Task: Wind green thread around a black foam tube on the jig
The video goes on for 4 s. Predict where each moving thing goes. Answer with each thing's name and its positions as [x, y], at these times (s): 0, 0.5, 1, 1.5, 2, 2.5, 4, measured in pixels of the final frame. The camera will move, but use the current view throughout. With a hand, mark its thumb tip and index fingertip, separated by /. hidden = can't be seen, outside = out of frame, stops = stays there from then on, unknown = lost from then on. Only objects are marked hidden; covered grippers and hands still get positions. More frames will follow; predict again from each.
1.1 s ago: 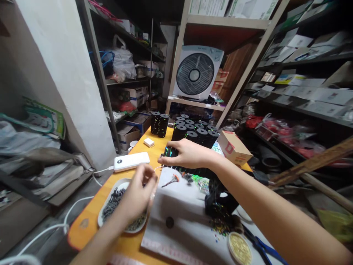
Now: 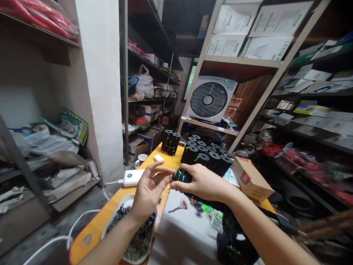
black ribbed foam tube with green thread: [199, 187] [199, 187] [198, 191] [200, 189] [204, 192] stops
left hand: [170, 177]/[167, 164] [174, 166]/[175, 162] [174, 169]/[178, 166] [174, 170]/[178, 166] [174, 172]/[179, 165] [176, 169]/[181, 165] [176, 170]/[183, 164]
right hand: [173, 184]/[180, 178] [174, 183]/[179, 178] [176, 173]/[180, 178] [182, 160]/[184, 171] [196, 178]/[206, 190] [196, 176]/[209, 191] [196, 176]/[206, 190]

